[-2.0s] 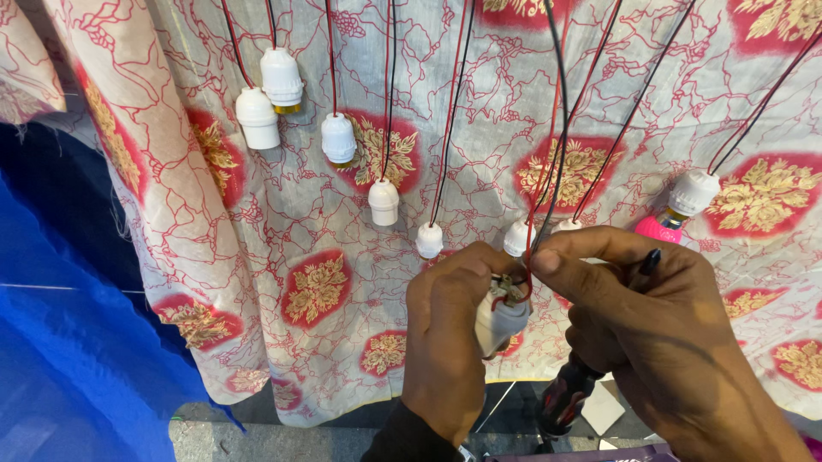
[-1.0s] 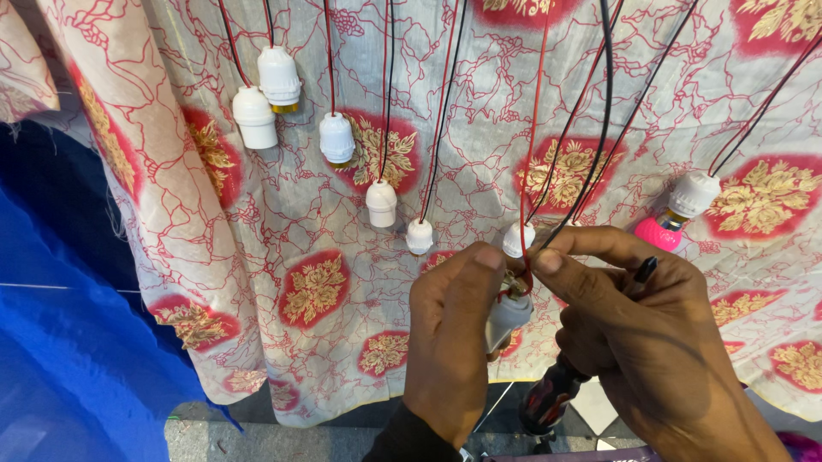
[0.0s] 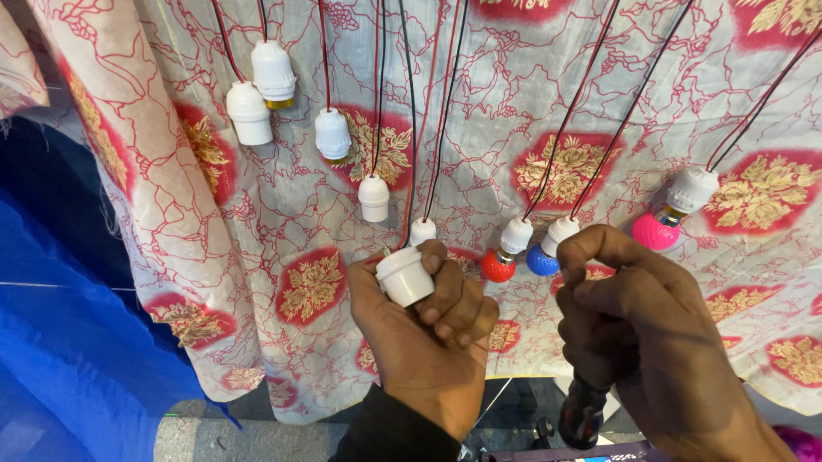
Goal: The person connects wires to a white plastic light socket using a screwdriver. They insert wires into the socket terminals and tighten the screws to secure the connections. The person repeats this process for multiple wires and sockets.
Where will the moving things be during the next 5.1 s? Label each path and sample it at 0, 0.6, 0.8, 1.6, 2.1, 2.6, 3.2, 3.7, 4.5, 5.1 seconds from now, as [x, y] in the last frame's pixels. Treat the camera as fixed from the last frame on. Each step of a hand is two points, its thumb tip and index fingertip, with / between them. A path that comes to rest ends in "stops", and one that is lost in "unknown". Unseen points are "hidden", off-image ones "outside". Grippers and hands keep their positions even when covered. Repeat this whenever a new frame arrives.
white plastic light socket: [405, 276] [406, 277] [414, 282] [425, 274] [443, 274] [486, 279] [499, 295] [527, 304] [548, 304] [544, 289]
screwdriver with black and red handle: [588, 388] [591, 358] [573, 338] [540, 319] [535, 310] [593, 361] [621, 378] [641, 361] [672, 340] [688, 337]
red and black wire pair: [415, 141] [412, 147] [420, 145] [432, 141] [443, 142] [473, 141] [500, 145] [530, 147] [538, 144] [531, 142]
left hand: [370, 247]/[425, 277] [380, 258]/[428, 271] [377, 248]/[434, 276] [394, 249]/[444, 267] [407, 249]/[457, 270] [440, 243]/[490, 252] [469, 270]/[515, 271] [498, 275]/[546, 290] [529, 279]/[556, 289] [538, 273]/[550, 276]
right hand: [587, 288]/[579, 286] [620, 235]/[599, 226] [574, 272]/[552, 235] [487, 339]/[493, 312] [483, 336]/[488, 325] [519, 334]/[526, 324] [560, 274]/[562, 265] [584, 264]/[582, 255] [582, 267]/[589, 257] [576, 272]/[581, 265]

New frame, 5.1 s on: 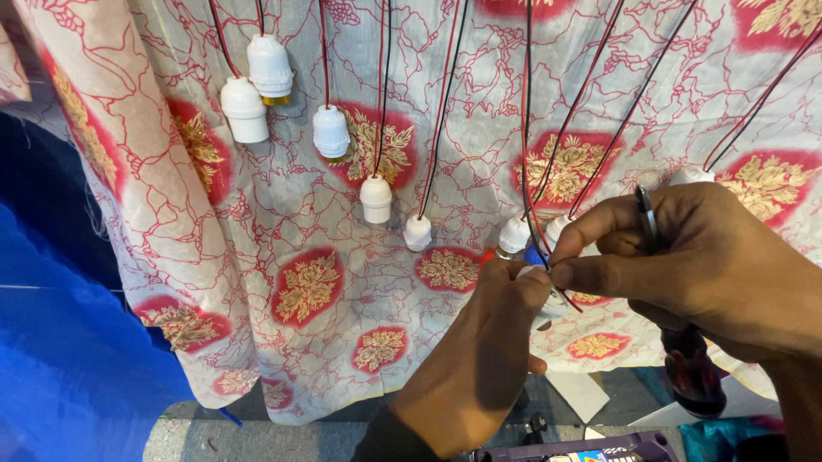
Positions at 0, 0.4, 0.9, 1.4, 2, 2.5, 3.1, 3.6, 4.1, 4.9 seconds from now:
white plastic light socket: [539, 290] [529, 284] [531, 283] [529, 288] [525, 285] [525, 289] [496, 273] [488, 271] [490, 270] [499, 274]
screwdriver with black and red handle: [682, 336] [713, 350] [690, 370] [665, 391] [667, 378] [683, 423] [668, 383] [552, 265] [543, 268] [550, 273]
red and black wire pair: [527, 141] [540, 143] [535, 148] [557, 148] [541, 147] [553, 148] [498, 143] [488, 144] [491, 143] [503, 145]
left hand: [534, 274]/[546, 276] [540, 291]/[523, 282] [557, 303]/[517, 271] [550, 314]/[512, 269] [548, 311]/[517, 260] [545, 319]/[507, 287] [516, 286]/[506, 278] [515, 278]/[493, 262] [519, 279]/[497, 272] [526, 284]/[504, 279]
right hand: [571, 273]/[575, 265] [576, 282]/[593, 274] [587, 282]/[587, 276] [567, 291]/[569, 304] [571, 296]/[568, 282] [568, 302]/[561, 292] [662, 234]/[629, 255] [604, 291]/[566, 253] [586, 295]/[559, 265] [588, 300]/[564, 272]

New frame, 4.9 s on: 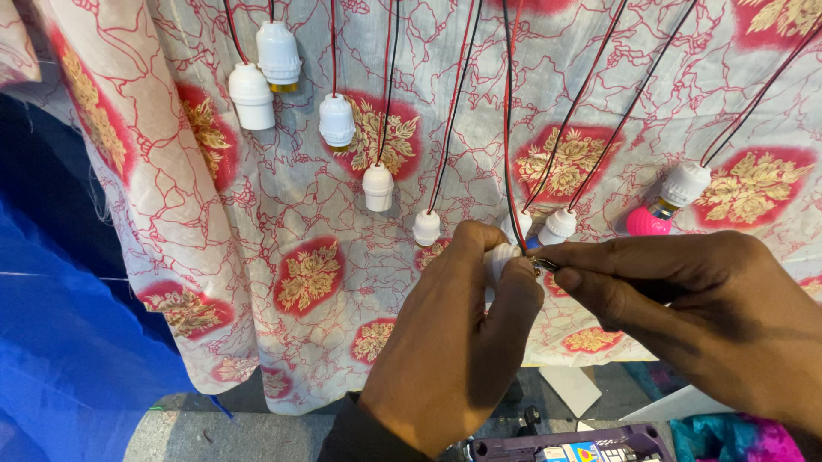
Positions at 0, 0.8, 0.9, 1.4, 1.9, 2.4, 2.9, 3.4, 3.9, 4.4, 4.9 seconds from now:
white plastic light socket: [501, 262] [505, 272] [506, 271] [513, 270] [502, 272] [493, 271] [509, 268] [500, 275] [513, 277] [506, 290] [505, 289]
screwdriver with black and red handle: [548, 264] [533, 286] [532, 284] [530, 292] [541, 293] [601, 315] [535, 290] [529, 293] [535, 298] [530, 307] [618, 334]
red and black wire pair: [507, 135] [548, 137] [550, 137] [580, 142] [559, 141] [544, 134] [575, 141] [555, 142] [573, 147] [565, 146] [560, 152]
left hand: [528, 271]/[505, 268] [524, 296]/[486, 256] [517, 299]/[480, 265] [516, 309]/[496, 237] [518, 312]/[486, 261] [504, 300]/[470, 264] [520, 307]/[497, 244] [514, 302]/[483, 263] [523, 318]/[494, 256] [513, 318]/[489, 255] [517, 323]/[488, 268]
right hand: [586, 290]/[562, 264] [578, 315]/[537, 276] [578, 315]/[539, 275] [549, 291]/[552, 304] [563, 312]/[542, 295] [557, 317]/[531, 287] [558, 312]/[547, 299] [568, 325]/[531, 287] [559, 319]/[548, 313] [553, 333]/[568, 324] [563, 335]/[545, 308]

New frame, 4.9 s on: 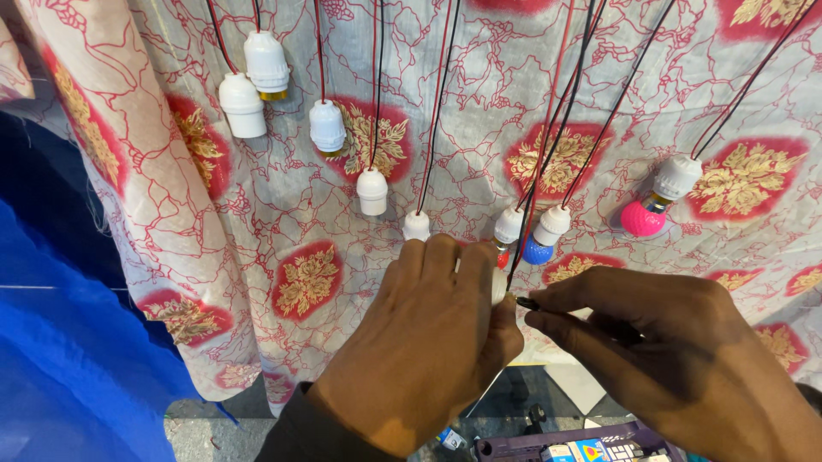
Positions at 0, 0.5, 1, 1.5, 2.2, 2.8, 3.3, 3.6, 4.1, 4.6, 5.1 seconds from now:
screwdriver with black and red handle: [614, 329] [614, 332] [609, 333] [604, 335] [620, 336] [606, 326] [604, 325] [583, 322] [755, 355] [525, 305] [568, 317]
red and black wire pair: [550, 148] [548, 148] [541, 144] [552, 144] [545, 146] [531, 142] [546, 144] [535, 145] [537, 147] [550, 151] [536, 146]
left hand: [511, 320]/[482, 265] [512, 328]/[482, 271] [504, 320]/[474, 272] [521, 329]/[485, 285] [514, 323]/[482, 262] [510, 315]/[476, 259] [513, 311]/[481, 253] [507, 319]/[474, 277] [504, 314]/[477, 262] [510, 319]/[488, 251] [509, 318]/[484, 260]
right hand: [559, 331]/[541, 305] [555, 330]/[538, 303] [562, 337]/[538, 299] [555, 342]/[549, 308] [571, 331]/[545, 295] [562, 336]/[530, 287] [568, 326]/[532, 295] [540, 330]/[536, 309] [578, 347]/[531, 295] [544, 320]/[543, 325] [550, 328]/[554, 304]

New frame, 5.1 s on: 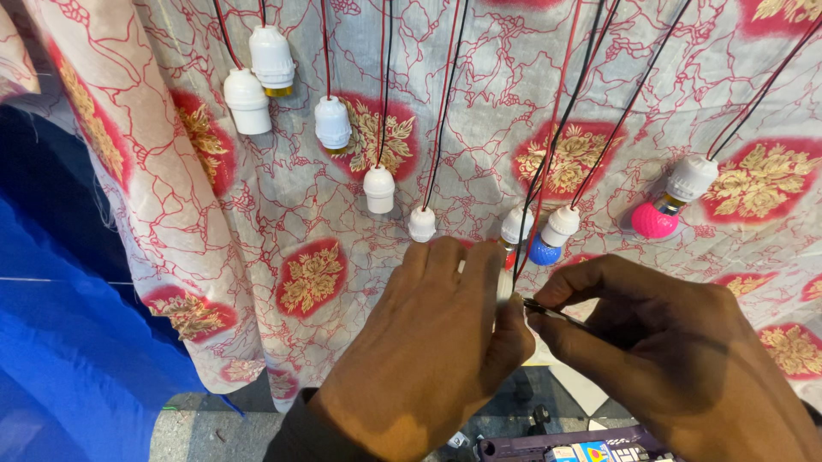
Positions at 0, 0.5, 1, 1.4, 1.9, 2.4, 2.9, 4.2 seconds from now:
white plastic light socket: [505, 285] [492, 294] [483, 299] [481, 294] [491, 294] [489, 302] [504, 316] [488, 295]
screwdriver with black and red handle: [578, 323] [566, 334] [543, 340] [572, 354] [507, 315] [593, 371] [513, 327] [570, 343]
red and black wire pair: [548, 148] [544, 154] [538, 145] [532, 145] [550, 154] [541, 151] [561, 159] [539, 141]
left hand: [517, 326]/[492, 265] [496, 330]/[476, 278] [491, 331]/[480, 252] [484, 326]/[475, 248] [499, 349]/[484, 265] [494, 345]/[491, 259] [504, 367]/[498, 283] [496, 326]/[481, 279]
right hand: [559, 335]/[563, 310] [540, 352]/[529, 319] [522, 354]/[525, 323] [528, 354]/[518, 318] [525, 341]/[517, 325] [549, 361]/[521, 318] [540, 365]/[529, 347] [520, 330]/[511, 307]

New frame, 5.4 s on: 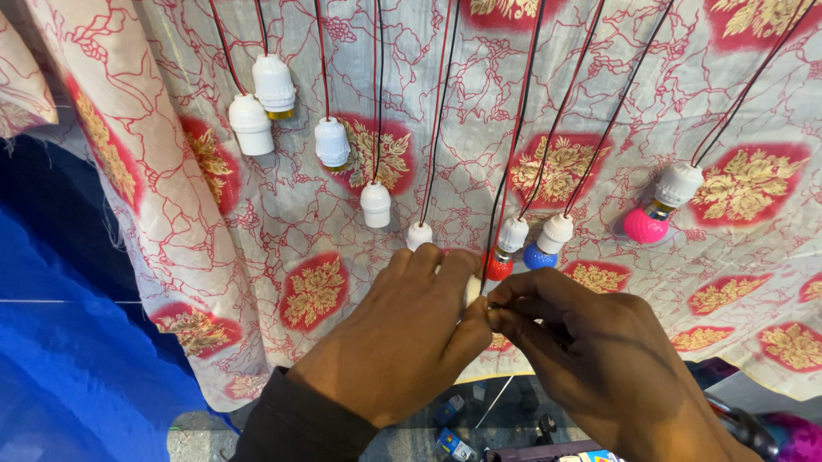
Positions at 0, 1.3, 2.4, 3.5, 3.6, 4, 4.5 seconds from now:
white plastic light socket: [471, 291] [459, 289] [460, 302] [487, 217] [460, 234] [441, 265] [452, 286]
screwdriver with black and red handle: [560, 334] [570, 326] [544, 332] [523, 351] [521, 356] [598, 358] [621, 373]
red and black wire pair: [514, 148] [513, 141] [518, 151] [566, 139] [531, 131] [471, 130] [490, 153]
left hand: [481, 319]/[469, 276] [470, 309]/[466, 263] [503, 311]/[497, 303] [538, 228]/[522, 207] [518, 239]/[508, 230] [464, 266]/[458, 270] [465, 297]/[469, 279]
right hand: [504, 326]/[509, 303] [518, 323]/[495, 293] [536, 345]/[552, 300] [508, 400]/[486, 344] [520, 402]/[505, 356] [622, 401]/[598, 341] [638, 407]/[608, 342]

